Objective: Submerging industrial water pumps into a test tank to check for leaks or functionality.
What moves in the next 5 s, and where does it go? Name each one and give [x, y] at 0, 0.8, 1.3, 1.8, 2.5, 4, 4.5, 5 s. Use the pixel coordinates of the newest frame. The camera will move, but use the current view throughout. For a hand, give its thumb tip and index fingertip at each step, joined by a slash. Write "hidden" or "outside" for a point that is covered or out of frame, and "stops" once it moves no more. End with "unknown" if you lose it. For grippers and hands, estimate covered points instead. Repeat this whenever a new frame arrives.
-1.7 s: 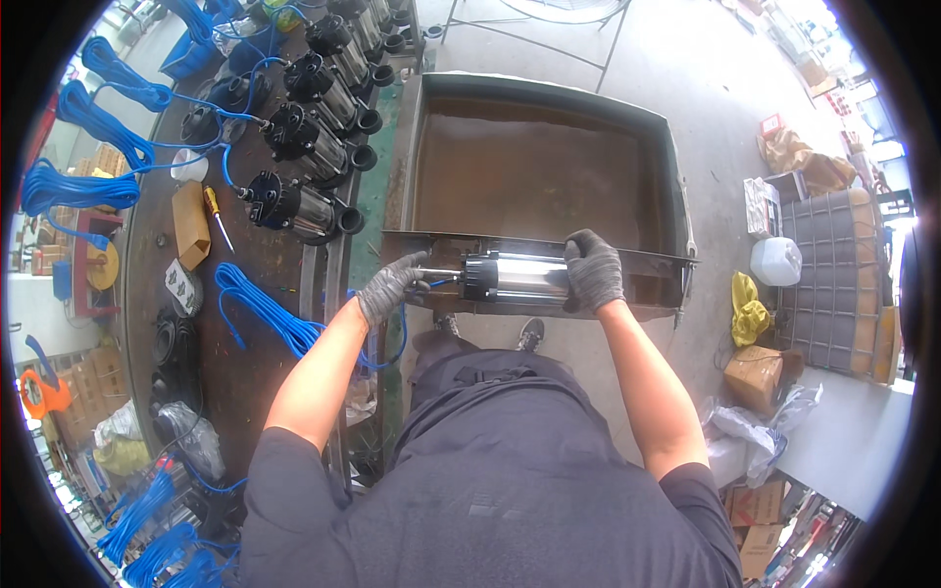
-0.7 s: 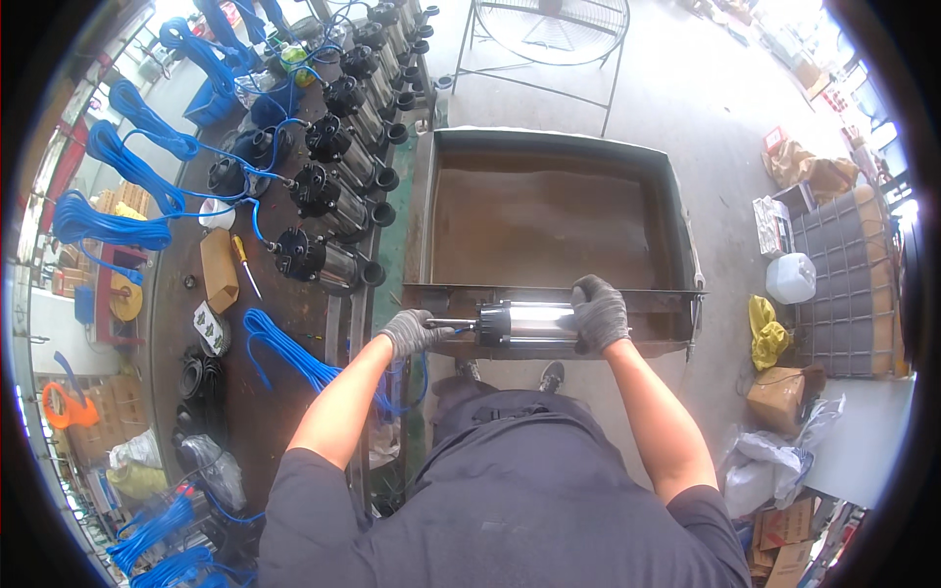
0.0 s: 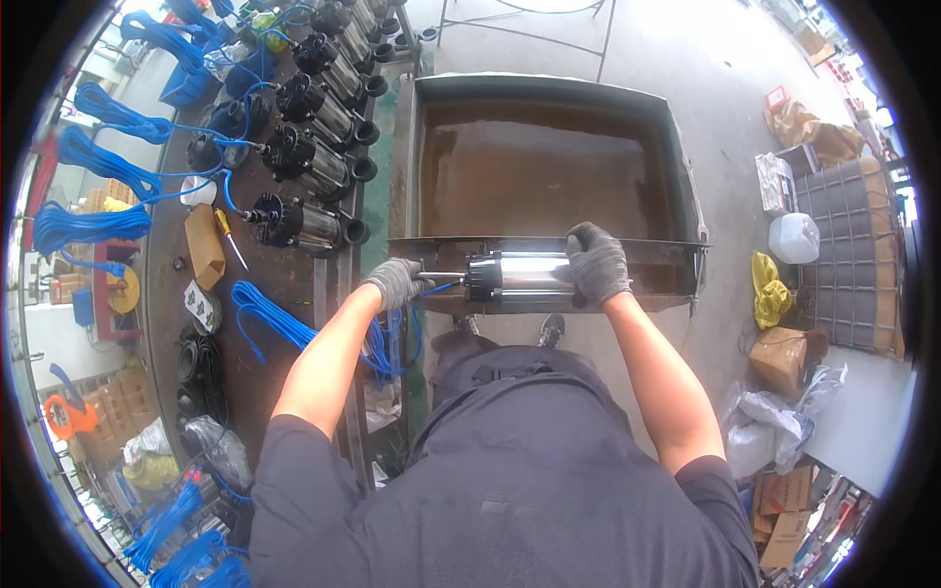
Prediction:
steel and black submersible pump with blue cable: [526, 276] [516, 271] [528, 274] [528, 274] [523, 274] [523, 276] [553, 277] [553, 277]
metal air chuck on hose: [700, 276] [700, 276] [704, 264] [662, 260] [431, 333] [402, 317] [587, 279] [697, 270]
left hand: [430, 291]/[421, 285] [425, 280]/[421, 275] [373, 277]/[364, 268] [490, 272]/[476, 248] [399, 276]/[406, 281] [392, 258]/[395, 264] [568, 249]/[562, 230] [429, 303]/[433, 300]
right hand: [569, 240]/[570, 241] [565, 239]/[566, 239] [690, 273]/[697, 276] [635, 292]/[634, 292] [561, 286]/[558, 266] [567, 255]/[568, 248] [580, 313]/[587, 305] [696, 285]/[700, 292]

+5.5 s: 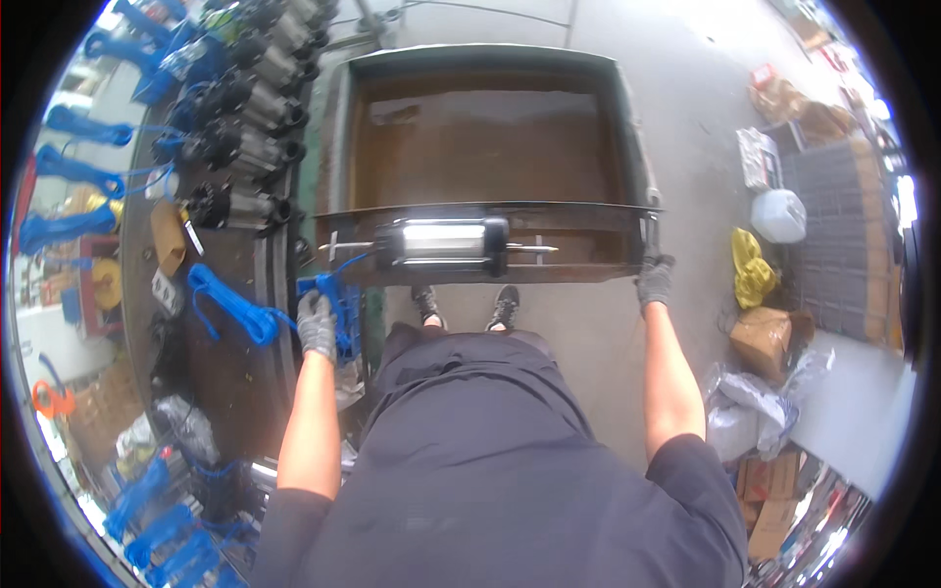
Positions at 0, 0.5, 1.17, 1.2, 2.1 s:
steel and black submersible pump with blue cable: [444, 244] [429, 244] [446, 146] [451, 148] [440, 152]
metal T-handle test rod: [346, 245] [346, 245] [382, 149] [386, 147] [395, 171]
left hand: [324, 297]/[319, 291] [351, 290]/[346, 285] [304, 215]/[305, 232] [319, 205]/[317, 224] [379, 185]/[371, 202]
right hand: [647, 249]/[651, 264] [487, 237]/[497, 220] [555, 142]/[559, 142] [552, 137]/[558, 137] [498, 162]/[499, 147]

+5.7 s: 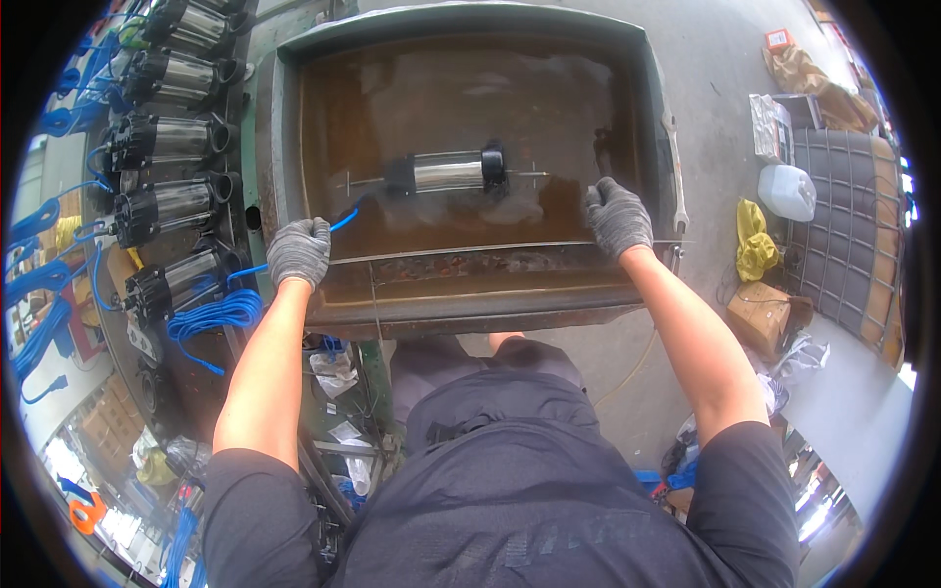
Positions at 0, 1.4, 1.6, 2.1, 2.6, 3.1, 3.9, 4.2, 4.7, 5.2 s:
steel and black submersible pump with blue cable: [445, 172] hidden [446, 171] [446, 171] [447, 171] [446, 170] [457, 171] [485, 169] [473, 172] [471, 177]

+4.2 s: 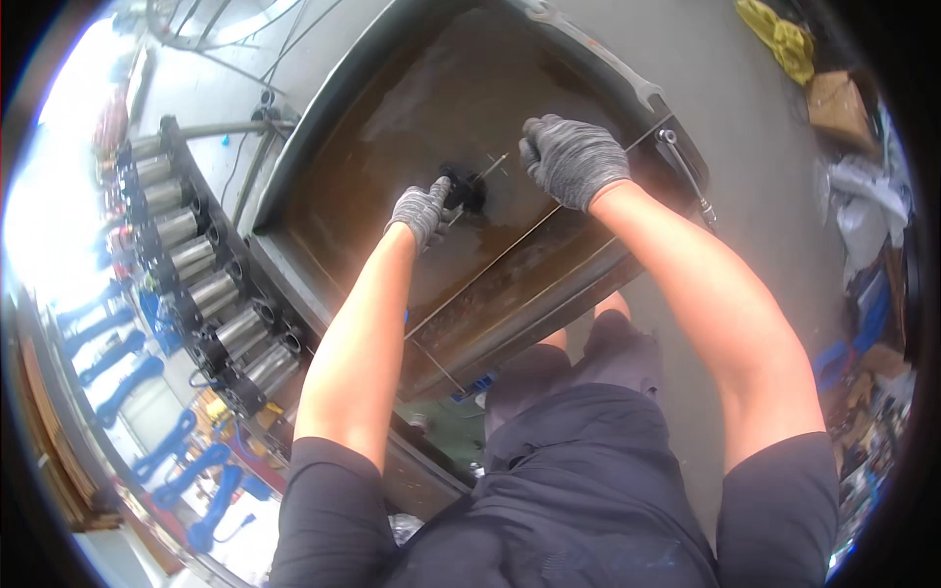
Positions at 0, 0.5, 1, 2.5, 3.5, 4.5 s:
steel and black submersible pump with blue cable: [451, 197] [448, 205] [446, 212] [452, 217] [450, 217] [372, 317]
metal T-handle test rod with brass tip: [494, 165] [487, 182] [488, 191] [496, 197] [495, 200] [443, 297]
left hand: [448, 179]/[445, 208] [446, 206]/[438, 222] [448, 221]/[443, 233] [453, 227]/[446, 238] [452, 229]/[444, 225] [376, 342]/[366, 317]
right hand: [532, 147]/[539, 140] [528, 154]/[530, 151] [521, 154]/[530, 151] [528, 154]/[531, 152] [528, 152]/[531, 150] [505, 164]/[512, 154]

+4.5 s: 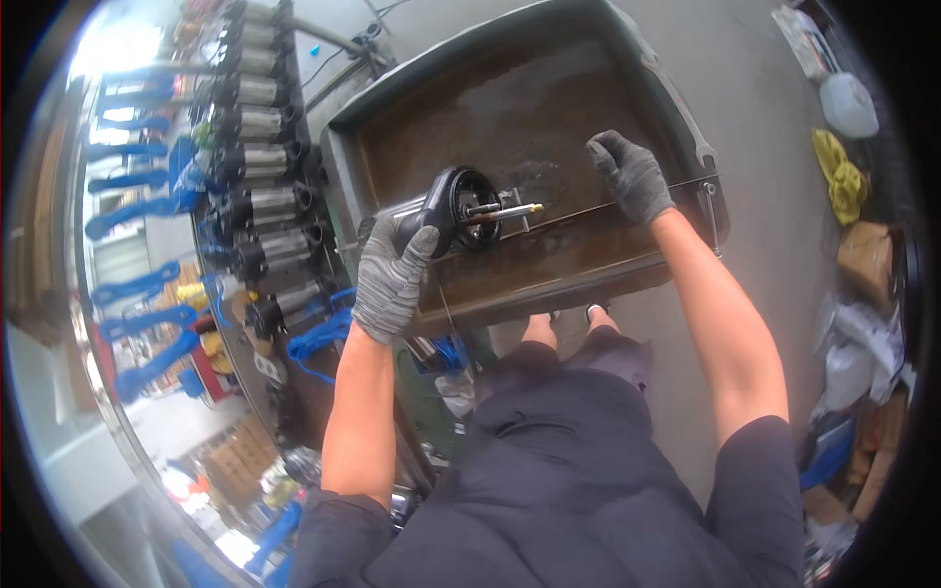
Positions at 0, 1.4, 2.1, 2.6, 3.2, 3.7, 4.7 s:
steel and black submersible pump with blue cable: [429, 218] [486, 295] [485, 297] [490, 294] [493, 292] [489, 293] [486, 295]
metal T-handle test rod: hidden [402, 319] [420, 316] [427, 309] [425, 310] [418, 314] [415, 314]
metal T-handle test rod with brass tip: [512, 212] [566, 283] hidden hidden hidden hidden hidden
left hand: [436, 227]/[426, 213] [384, 302]/[381, 302] [413, 305]/[417, 301] [415, 288]/[429, 301] [424, 314]/[425, 298] [418, 316]/[411, 294] [407, 307]/[418, 305]
right hand: [585, 152]/[590, 150] [551, 248]/[561, 237] [519, 276]/[518, 263] [524, 270]/[519, 261] stops

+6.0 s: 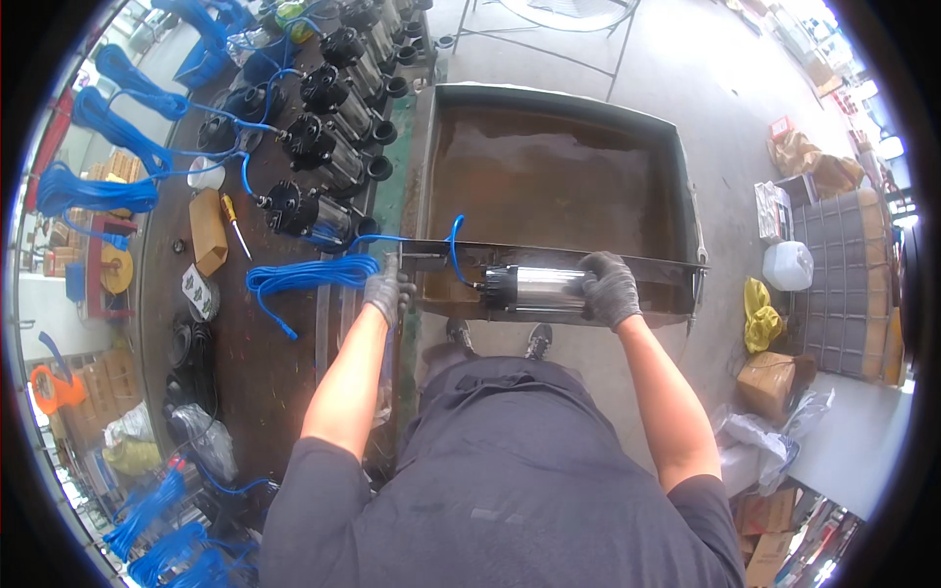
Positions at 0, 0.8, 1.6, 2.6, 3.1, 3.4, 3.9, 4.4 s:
steel and black submersible pump with blue cable: [544, 288] [543, 287] [539, 287] [539, 287] [543, 288] [542, 288] [535, 286] [624, 292]
metal T-handle test rod with brass tip: hidden [609, 297] [610, 297] [614, 298] [606, 294] [614, 297] [681, 291] hidden
left hand: [396, 252]/[403, 276] [506, 317]/[494, 269] [505, 319]/[492, 269] [504, 319]/[491, 270] [509, 315]/[495, 269] [444, 247]/[432, 239] [452, 243]/[448, 258] [466, 226]/[468, 269]
right hand: [587, 276]/[583, 270] [614, 313]/[616, 310] [610, 300]/[613, 309] [624, 288]/[618, 284] [613, 308]/[611, 300] [620, 291]/[613, 285] [682, 301]/[686, 296] [667, 289]/[668, 283]

